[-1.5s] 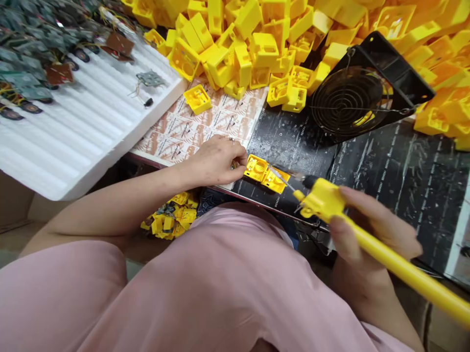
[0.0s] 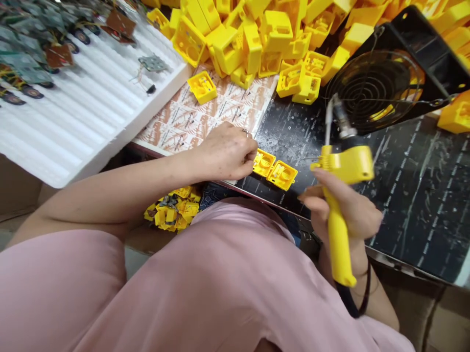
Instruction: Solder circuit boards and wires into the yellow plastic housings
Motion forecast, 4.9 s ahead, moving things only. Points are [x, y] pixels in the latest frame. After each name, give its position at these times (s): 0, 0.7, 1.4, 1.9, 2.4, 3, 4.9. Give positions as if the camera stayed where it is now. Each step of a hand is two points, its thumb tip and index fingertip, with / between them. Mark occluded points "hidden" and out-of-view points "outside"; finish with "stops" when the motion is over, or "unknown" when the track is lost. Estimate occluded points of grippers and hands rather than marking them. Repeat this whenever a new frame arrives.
yellow soldering gun: [339, 178] [308, 160] [333, 169] [325, 170] [294, 158] [312, 160] hidden
yellow plastic housing: [282, 175] [272, 165] [296, 172] [293, 176] [276, 178] [286, 176] [290, 177]
yellow plastic housing: [202, 87] [214, 102] [253, 113] [271, 165] [261, 165] stops
small green circuit board with wires: [153, 64] [153, 64] [153, 64] [153, 64] [168, 84] [184, 105] hidden
left hand: [248, 160]/[244, 163] [224, 112]/[222, 87] [254, 112]/[259, 103] [265, 176]/[277, 147] [172, 70]/[173, 72] [169, 77]/[170, 62] [244, 159]/[242, 162]
right hand: [298, 189]/[300, 177] [274, 179]/[283, 160] [292, 185]/[307, 165] [290, 191]/[303, 171] [259, 178]/[269, 155] [272, 177]/[283, 158] unknown

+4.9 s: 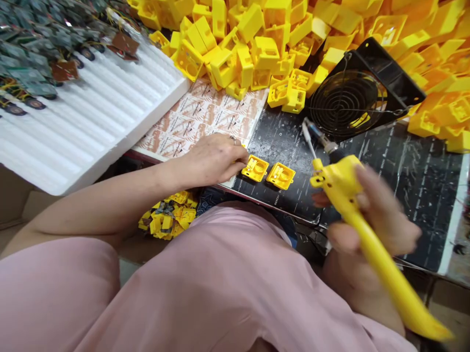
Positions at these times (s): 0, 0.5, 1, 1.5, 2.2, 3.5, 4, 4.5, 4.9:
yellow soldering gun: hidden [301, 212] [296, 208] [314, 207] [316, 198] [311, 201] [338, 185] [309, 172] [329, 172]
yellow plastic housing: [281, 176] [281, 176] [281, 176] [281, 176] [281, 176] [281, 176] [281, 176] [279, 177] [294, 173]
yellow plastic housing: [255, 168] [255, 168] [255, 168] [255, 168] [255, 168] [255, 168] [255, 168] [186, 181] hidden
left hand: [239, 162]/[237, 166] [243, 163]/[235, 166] [246, 163]/[236, 165] [245, 163]/[236, 164] [244, 154]/[242, 156] [249, 153]/[240, 157] [241, 137]/[242, 125] [207, 175]/[217, 143] [296, 111]/[294, 93]

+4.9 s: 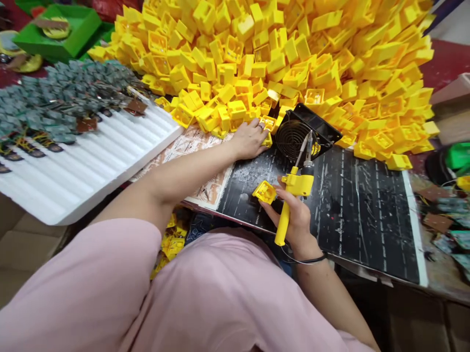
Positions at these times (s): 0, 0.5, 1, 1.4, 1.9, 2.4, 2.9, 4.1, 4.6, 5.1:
yellow soldering gun: [294, 191] [283, 190] [288, 192] [284, 191] [263, 187] [268, 188] [275, 189] [274, 178] [266, 180] [244, 181]
yellow plastic housing: [265, 193] [258, 194] [264, 200] [264, 202] [261, 202] [258, 202] [260, 201] hidden [264, 200] [264, 200]
yellow plastic housing: [267, 140] [239, 186] [240, 186] [247, 192] [248, 196] [252, 195] stops
yellow plastic housing: [250, 135] [250, 135] [250, 135] [227, 162] [226, 185] [229, 195] stops
small green circuit board with wires: hidden hidden hidden hidden hidden hidden [123, 80] [240, 188] [230, 191] hidden
left hand: [268, 145]/[265, 132] [242, 173]/[243, 174] [239, 190]/[246, 176] [227, 170]/[237, 153] [217, 192]/[235, 169] [164, 109]/[171, 110] [104, 55]/[127, 77] [228, 189]/[235, 160] [231, 176]/[239, 177] [214, 188]/[219, 190]
right hand: [263, 201]/[275, 188] [259, 203]/[264, 189] [262, 209]/[267, 192] [252, 212]/[262, 189] [247, 208]/[248, 187] [247, 206]/[253, 183] [253, 200]/[259, 182] [241, 193]/[258, 186] [231, 198]/[243, 188] [229, 202]/[226, 187]

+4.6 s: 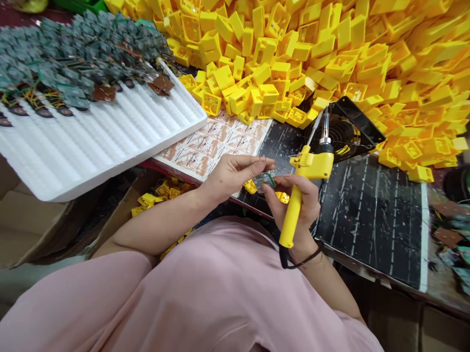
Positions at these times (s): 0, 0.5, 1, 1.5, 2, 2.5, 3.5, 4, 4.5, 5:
yellow soldering gun: [308, 173] [272, 171] [283, 192] [296, 218] [294, 217] [315, 212] [294, 209] [307, 208] [305, 214] [291, 217]
left hand: [276, 164]/[276, 166] [237, 175]/[241, 177] [242, 179]/[240, 182] [243, 179]/[237, 182] [243, 179]/[236, 182] [241, 180]/[234, 181] [242, 174]/[241, 174] [242, 173]/[240, 175] [244, 177]/[241, 176] [243, 179]/[237, 182]
right hand: [261, 187]/[282, 178] [251, 191]/[253, 175] unknown

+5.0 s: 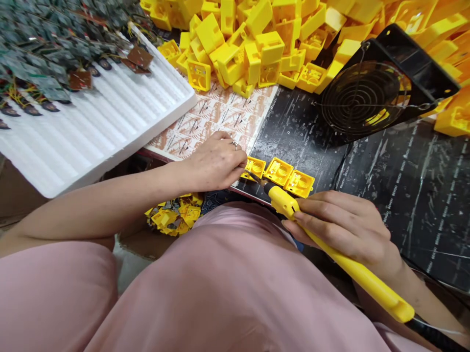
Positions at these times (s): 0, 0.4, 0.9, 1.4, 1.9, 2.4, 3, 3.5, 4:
yellow soldering gun: [294, 211] [305, 208] [293, 211] [306, 212] [300, 207] [314, 206] [321, 199] [327, 203] [309, 216]
small green circuit board with wires: hidden hidden hidden hidden hidden hidden [234, 170] [230, 171] [235, 186]
left hand: [241, 166]/[235, 169] [240, 166]/[237, 171] [241, 168]/[237, 172] [241, 165]/[237, 168] [246, 160]/[242, 163] [246, 160]/[241, 164] [242, 158]/[242, 150] [240, 156]/[240, 157] [242, 171]/[237, 174]
right hand: [290, 217]/[294, 222] [303, 218]/[309, 210] [291, 220]/[298, 225] [304, 223]/[312, 225] [293, 215]/[304, 219] [317, 218]/[317, 219] [313, 205]/[352, 189] [321, 207]/[357, 191] [310, 230]/[312, 220]

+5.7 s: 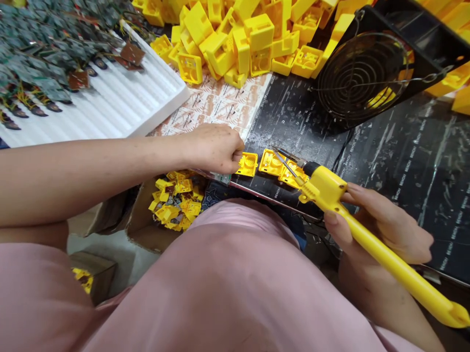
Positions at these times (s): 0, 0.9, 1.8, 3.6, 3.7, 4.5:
yellow soldering gun: [331, 198] [346, 201] [293, 204] hidden [323, 164] [306, 148]
yellow plastic housing: [293, 175] [293, 175] [293, 175] [293, 175] [288, 176] [286, 166]
yellow plastic housing: [247, 164] [247, 164] [247, 164] [178, 188] hidden hidden
left hand: [231, 161]/[228, 163] [232, 156]/[229, 158] [239, 161]/[231, 165] [197, 184]/[219, 163] [219, 90]/[217, 52] [245, 160]/[261, 123]
right hand: [319, 205]/[358, 188] [341, 208]/[370, 185] [287, 215]/[292, 217] unknown

